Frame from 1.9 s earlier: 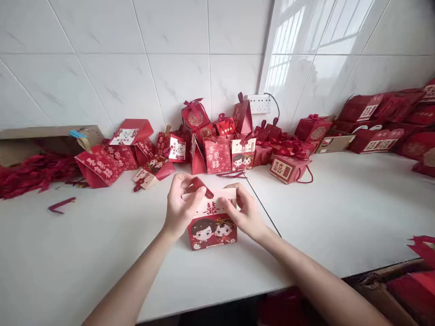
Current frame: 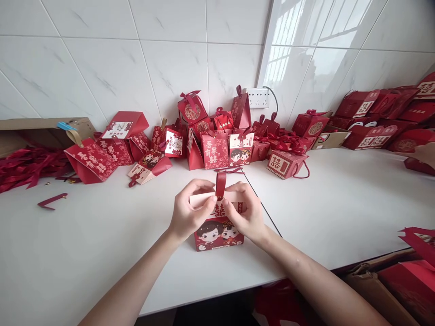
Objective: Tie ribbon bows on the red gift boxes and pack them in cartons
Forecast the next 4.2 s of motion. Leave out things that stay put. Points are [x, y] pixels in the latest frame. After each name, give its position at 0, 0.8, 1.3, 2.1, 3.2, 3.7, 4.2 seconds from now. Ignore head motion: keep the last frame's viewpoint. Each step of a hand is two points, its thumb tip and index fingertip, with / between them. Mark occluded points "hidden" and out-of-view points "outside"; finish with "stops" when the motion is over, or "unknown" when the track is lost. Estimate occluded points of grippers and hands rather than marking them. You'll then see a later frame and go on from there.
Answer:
red gift box with cartoon bride and groom faces: [219, 224] [218, 224] [219, 224] [234, 182] [221, 183] [224, 181] [221, 219]
left hand: [216, 196]/[213, 187] [215, 196]/[217, 196] [216, 197]/[218, 197] [226, 205]/[201, 163] [196, 172]/[207, 177] [197, 205]/[207, 179] [209, 210]/[215, 200]
right hand: [224, 199]/[226, 195] [224, 195]/[225, 194] [225, 195]/[227, 190] [261, 168]/[251, 167] [243, 168]/[233, 183] [251, 181]/[241, 177] [234, 197]/[239, 205]

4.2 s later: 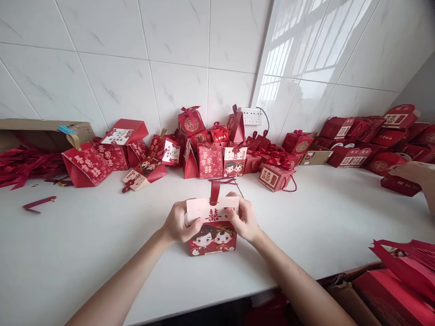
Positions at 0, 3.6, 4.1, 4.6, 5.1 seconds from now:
red gift box with cartoon bride and groom faces: [213, 226] outside hidden hidden hidden
red gift box with white couple card and window: [171, 151] [171, 151] [171, 151] [175, 144] [180, 136]
right hand: [226, 205]/[230, 214] outside [247, 181]/[253, 178] unknown

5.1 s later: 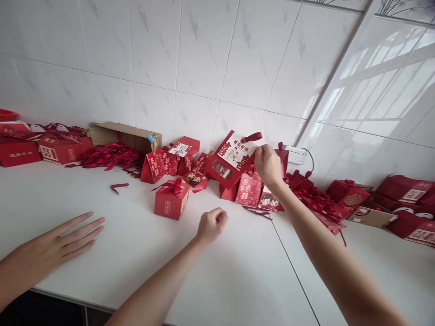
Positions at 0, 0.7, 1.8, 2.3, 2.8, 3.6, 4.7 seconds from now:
red gift box with white couple card and window: [231, 159] [260, 245] [280, 247] [277, 248] [274, 248] [280, 248] [278, 248]
left hand: [224, 215]/[223, 224] [232, 212]/[236, 215] [250, 223]/[261, 223] [249, 225]/[260, 220] [249, 223]/[255, 218] [251, 223]/[259, 219] [249, 224]/[260, 223]
right hand: [258, 149]/[254, 155] [272, 230]/[266, 232] [261, 230]/[260, 230] [262, 228]/[262, 231] [262, 225]/[261, 232] [260, 218]/[262, 218] [262, 229]/[259, 229]

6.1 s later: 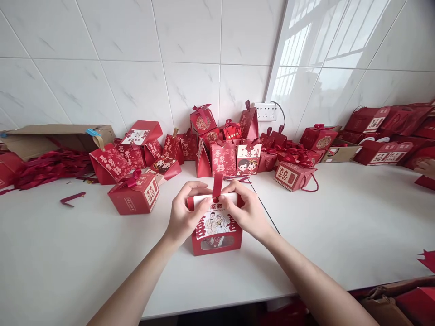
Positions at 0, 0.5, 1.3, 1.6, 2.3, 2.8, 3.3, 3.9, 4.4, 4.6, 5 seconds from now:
red gift box with white couple card and window: [216, 225] [228, 182] [219, 181] [217, 185] [225, 189] [225, 191] [222, 184] [232, 199] [235, 204] [235, 204] [218, 179]
left hand: [211, 198]/[207, 190] [200, 197]/[199, 175] [197, 183]/[201, 182] [193, 184]/[200, 183] [217, 223]/[209, 194] [214, 212]/[202, 187] [212, 207]/[199, 181] [214, 227]/[220, 207] [216, 231]/[223, 211] [217, 231]/[224, 211] [206, 202]/[190, 176]
right hand: [221, 197]/[223, 200] [248, 171]/[244, 168] [239, 171]/[229, 177] [239, 172]/[228, 177] [252, 183]/[236, 176] [248, 179]/[236, 180] unknown

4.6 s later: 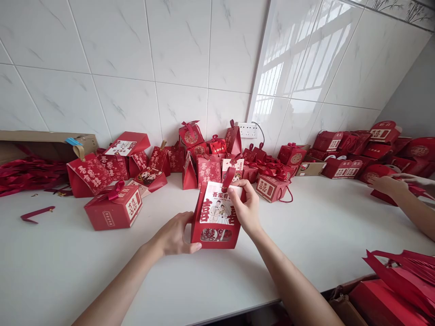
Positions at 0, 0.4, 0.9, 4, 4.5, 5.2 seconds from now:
red gift box with white couple card and window: [217, 216] [202, 192] [201, 205] hidden hidden hidden
squat red gift box with satin ribbon bow: [114, 207] [114, 207] [114, 207] [114, 207] [110, 212] [200, 273]
left hand: [201, 245]/[208, 223] [190, 215]/[176, 189] [172, 191]/[183, 208] [183, 211]/[180, 224] unknown
right hand: [231, 188]/[232, 189] [220, 193]/[217, 185] [220, 189]/[216, 204] [244, 191]/[248, 183] [110, 221]/[128, 182] [241, 264]/[233, 239]

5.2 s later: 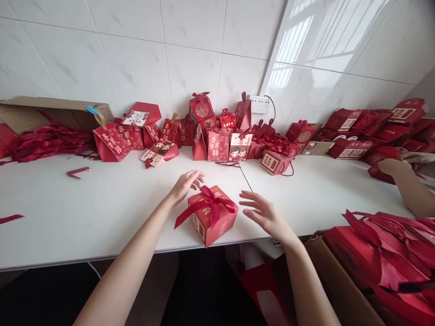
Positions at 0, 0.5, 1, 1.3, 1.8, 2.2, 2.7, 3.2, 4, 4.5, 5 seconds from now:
squat red gift box with satin ribbon bow: [211, 216] [218, 223] [223, 220] [232, 228] [233, 231] [227, 228] [222, 228] [221, 230] stops
left hand: [199, 171]/[204, 179] [207, 226]/[192, 234] [145, 216]/[144, 225] [164, 145]/[169, 152] [200, 134]/[195, 156] [225, 205]/[223, 207] [210, 201]/[215, 207] [214, 208]/[214, 214] [215, 207]/[215, 212] [213, 208]/[212, 212] [211, 207]/[211, 212]
right hand: [243, 210]/[237, 196] [241, 218]/[248, 231] [282, 193]/[284, 203] [290, 140]/[284, 151] [281, 137]/[282, 176] [235, 202]/[227, 204] [224, 207]/[222, 211] [229, 218]/[230, 219] [229, 216]/[229, 218] [227, 214]/[227, 217] [225, 210]/[228, 214]

